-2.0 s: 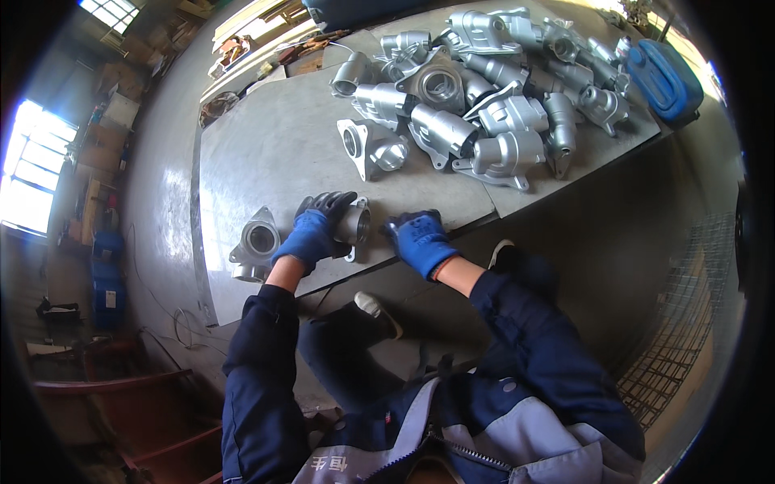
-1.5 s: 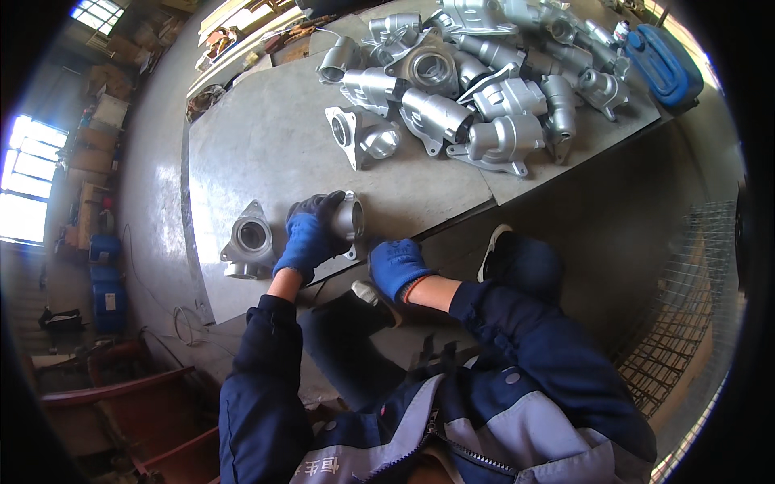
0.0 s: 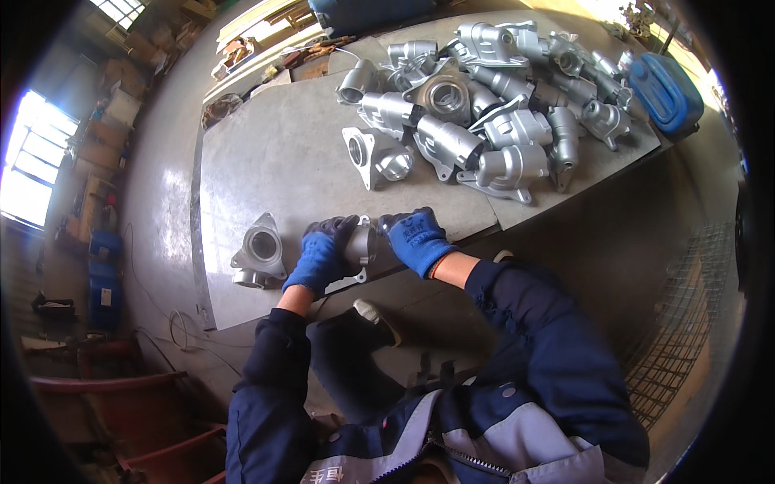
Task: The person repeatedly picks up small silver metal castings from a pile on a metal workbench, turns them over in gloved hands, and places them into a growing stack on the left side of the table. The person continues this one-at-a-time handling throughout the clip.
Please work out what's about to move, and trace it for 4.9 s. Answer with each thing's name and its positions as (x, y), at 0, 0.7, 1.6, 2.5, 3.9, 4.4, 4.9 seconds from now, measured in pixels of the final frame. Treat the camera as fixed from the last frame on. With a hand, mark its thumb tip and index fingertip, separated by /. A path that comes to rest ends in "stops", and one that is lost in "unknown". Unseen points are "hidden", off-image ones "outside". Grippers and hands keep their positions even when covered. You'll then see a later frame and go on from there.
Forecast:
silver metal casting with triangular flange: (355, 246) (357, 242) (360, 243) (365, 228) (359, 234) (362, 223) (366, 223)
small thin deburring tool: (380, 225) (382, 234) (387, 261) (395, 206) (397, 234) (394, 209) (391, 207)
left hand: (359, 263)/(356, 219) (359, 265)/(357, 219) (360, 263)/(363, 224) (347, 233)/(344, 216) (342, 236)/(339, 220) (359, 242)/(347, 203) (359, 240)/(353, 202)
right hand: (392, 227)/(389, 227) (388, 249)/(390, 244) (392, 262)/(392, 265) (401, 208)/(403, 206) (399, 242)/(399, 236) (397, 214)/(401, 212) (402, 209)/(404, 210)

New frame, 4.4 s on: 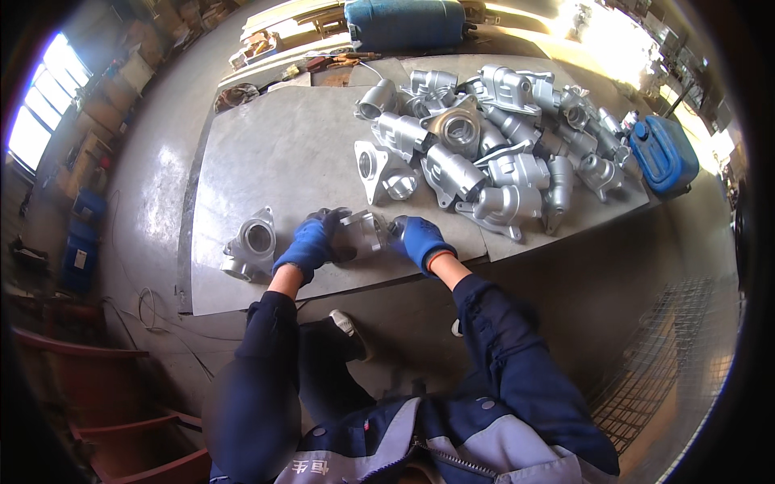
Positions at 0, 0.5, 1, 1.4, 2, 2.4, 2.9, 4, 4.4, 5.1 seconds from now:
silver metal casting with triangular flange: (358, 235) (363, 236) (360, 237) (372, 237) (383, 240) (387, 239) (389, 236) (384, 233) (382, 239) (378, 248)
small thin deburring tool: (390, 227) (387, 225) (391, 253) (440, 281) (414, 243) (388, 282) (412, 229) (398, 207) (393, 212) (387, 230)
left hand: (352, 253)/(347, 213) (353, 251)/(353, 214) (351, 253)/(353, 214) (387, 259)/(390, 236) (369, 280)/(356, 246) (372, 286)/(358, 249) (376, 285)/(361, 246) (370, 244)/(369, 207) (371, 211)/(380, 196) (388, 205)/(384, 210)
right hand: (392, 232)/(396, 231) (397, 228)/(399, 229) (399, 264)/(400, 258) (433, 289)/(428, 290) (420, 253)/(420, 252) (387, 294)/(396, 289) (423, 239)/(427, 237) (403, 216)/(404, 213) (403, 222)/(402, 214) (398, 238)/(399, 237)

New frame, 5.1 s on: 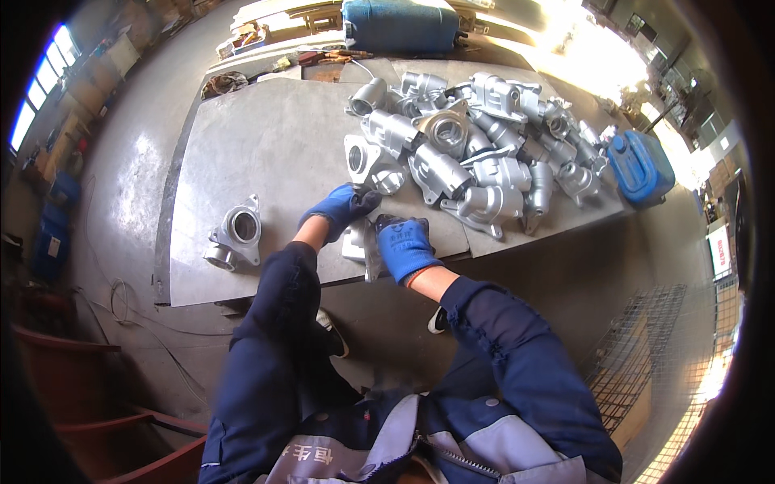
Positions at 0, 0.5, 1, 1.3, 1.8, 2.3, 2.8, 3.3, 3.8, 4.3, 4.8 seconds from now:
silver metal casting with triangular flange: (363, 242) (369, 237) (366, 234) (367, 236) (362, 230) (360, 232) (362, 230) (352, 215) (350, 209) (349, 208) (350, 221)
small thin deburring tool: (374, 224) (373, 264) (387, 293) (386, 278) (385, 250) (383, 219) (384, 218) (379, 197) (371, 208) (363, 219) (359, 219)
left hand: (378, 199)/(371, 205) (373, 199)/(366, 202) (339, 201)/(332, 191) (338, 237)/(338, 229) (352, 209)/(352, 199) (351, 208)/(352, 200) (354, 208)/(352, 198) (336, 175)/(334, 194) (335, 165)/(337, 188) (334, 164)/(338, 189) (332, 184)/(333, 206)
right hand: (385, 233)/(385, 232) (383, 274)/(380, 274) (389, 300)/(390, 293) (371, 258)/(371, 252) (381, 226)/(377, 229) (388, 224)/(388, 221) (384, 225)/(390, 230) (383, 204)/(386, 208) (375, 197)/(375, 199) (367, 232)/(366, 236) (370, 300)/(373, 300)

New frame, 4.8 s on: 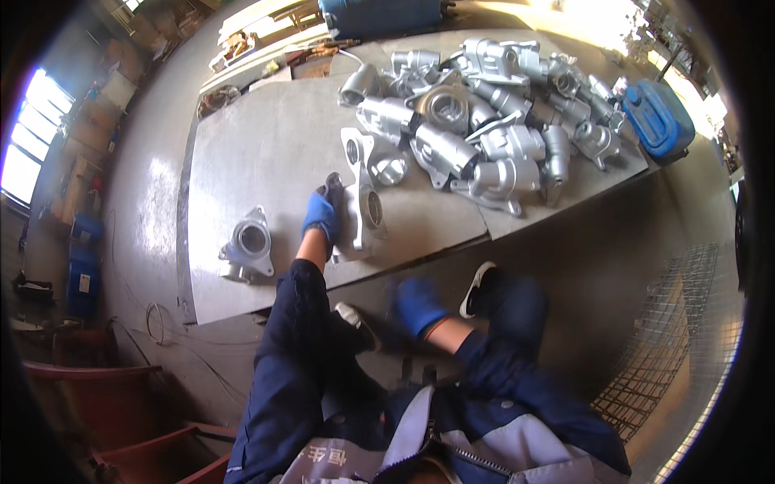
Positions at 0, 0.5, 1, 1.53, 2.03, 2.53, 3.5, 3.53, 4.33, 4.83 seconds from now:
silver metal casting with triangular flange: (360, 217) (356, 230) (356, 229) (366, 224) (369, 221) (367, 224) (357, 233) (358, 233) (362, 237) (351, 225)
small thin deburring tool: (366, 214) (362, 215) (358, 216) (380, 211) (395, 222) (408, 245) (385, 217) (386, 218) (375, 199) (383, 261)
left hand: (335, 182)/(342, 204) (317, 179)/(332, 177) (340, 241)/(342, 213) (344, 237)/(346, 208) (353, 238)/(350, 210) (342, 239)/(346, 211) (342, 262)/(340, 248) (342, 262)/(340, 251) (337, 265)/(332, 257) (336, 256)/(330, 247)
right hand: (390, 296)/(394, 295) (364, 249)/(369, 236) (373, 223)/(375, 218) (386, 229)/(390, 229) (398, 232)/(402, 232) (412, 252)/(414, 253) (397, 215)/(398, 218) (398, 218)/(399, 220) (388, 202)/(390, 201) (392, 270)/(394, 265)

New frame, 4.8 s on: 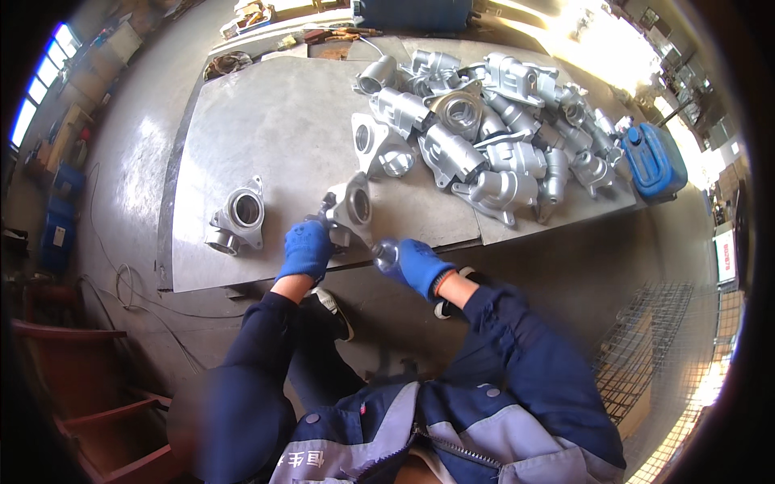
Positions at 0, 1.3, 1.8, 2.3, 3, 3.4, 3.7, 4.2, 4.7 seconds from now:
silver metal casting with triangular flange: (350, 211) (249, 178) stops
silver metal casting with triangular flange: (381, 148) (379, 151) (360, 228) (357, 233) (359, 232) (354, 230) (360, 235) stops
small thin deburring tool: (377, 250) (427, 302) (405, 247) (378, 265) (401, 233) (375, 266) (403, 228) (399, 232) (387, 256)
left hand: (329, 239)/(324, 229) (395, 139)/(372, 118) (368, 221)/(353, 210) (366, 230)/(346, 220) (374, 228)/(353, 224) (365, 224)/(347, 216) (360, 244)/(345, 205) (368, 244)/(356, 206) (363, 234)/(358, 200)
right hand: (384, 260)/(386, 256) (433, 305)/(423, 301) (411, 255)/(411, 247) (376, 280)/(380, 268) (410, 240)/(410, 235) (379, 274)/(384, 269) (411, 234)/(411, 231) (402, 241)/(406, 239) (389, 260)/(390, 259)

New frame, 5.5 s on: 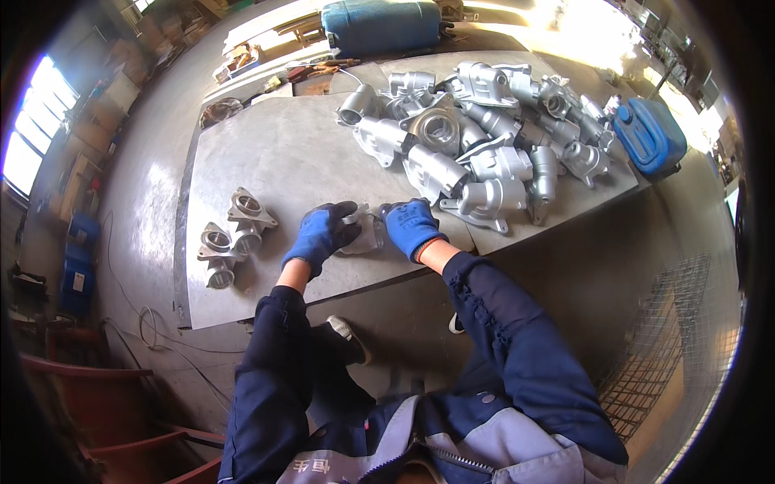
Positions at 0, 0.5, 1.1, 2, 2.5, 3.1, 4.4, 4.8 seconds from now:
silver metal casting with triangular flange: (357, 230) (360, 234) (344, 247) (355, 234) (357, 234) (357, 233) (372, 235) (374, 232)
small thin deburring tool: (377, 212) (386, 222) (399, 264) (386, 227) (390, 242) (390, 234) (425, 274) (434, 269)
left hand: (359, 228)/(354, 209) (359, 228)/(357, 212) (345, 227)/(346, 225) (347, 241)/(365, 213) (359, 229)/(364, 220) (360, 227)/(361, 223) (376, 270)/(377, 267) (371, 268)/(349, 249)
right hand: (390, 216)/(390, 216) (394, 228)/(395, 226) (403, 270)/(407, 267) (393, 232)/(395, 227) (398, 241)/(398, 238) (400, 245)/(400, 237) (427, 286)/(421, 276) (427, 280)/(430, 270)

